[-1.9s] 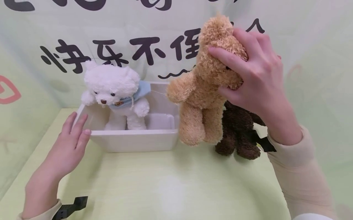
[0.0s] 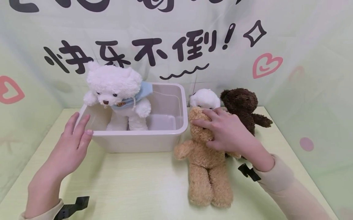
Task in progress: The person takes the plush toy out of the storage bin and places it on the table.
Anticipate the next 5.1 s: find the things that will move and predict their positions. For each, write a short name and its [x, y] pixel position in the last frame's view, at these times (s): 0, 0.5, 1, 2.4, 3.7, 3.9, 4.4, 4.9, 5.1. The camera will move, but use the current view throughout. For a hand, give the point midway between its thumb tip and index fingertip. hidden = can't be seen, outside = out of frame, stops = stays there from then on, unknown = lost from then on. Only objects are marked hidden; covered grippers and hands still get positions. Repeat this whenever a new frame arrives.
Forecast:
tan teddy bear: [208, 155] [204, 157] stops
right hand: [196, 130] [192, 130] [192, 130] [184, 119] [113, 79] [109, 83] [107, 90] [101, 94] [102, 93]

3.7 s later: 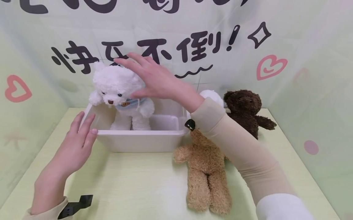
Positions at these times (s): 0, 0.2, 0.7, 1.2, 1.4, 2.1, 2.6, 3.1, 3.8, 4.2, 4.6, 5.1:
white teddy bear in blue hoodie: [126, 101] [126, 101] [126, 101] [124, 103] [124, 103] [128, 104] [129, 96] [131, 86] [143, 87] [148, 86] [159, 81] [174, 71]
right hand: [118, 79] [114, 83] [112, 89] [106, 94] [107, 93] [113, 91] [114, 81] [120, 68] [132, 68] [142, 66] [156, 60] [178, 46]

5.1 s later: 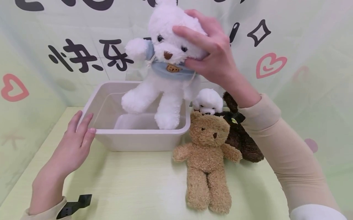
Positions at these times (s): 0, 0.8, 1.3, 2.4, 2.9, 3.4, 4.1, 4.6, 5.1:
white teddy bear in blue hoodie: [173, 69] [204, 55] [222, 59] [273, 94] [280, 122] [279, 146] [264, 158] [263, 163] [261, 164]
right hand: [176, 44] [220, 23] [243, 26] [293, 64] [297, 95] [287, 122] [265, 134] [260, 138] [258, 136]

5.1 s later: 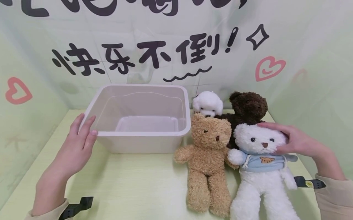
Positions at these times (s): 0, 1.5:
white teddy bear in blue hoodie: [263, 166] [264, 173]
right hand: [259, 138] [266, 141]

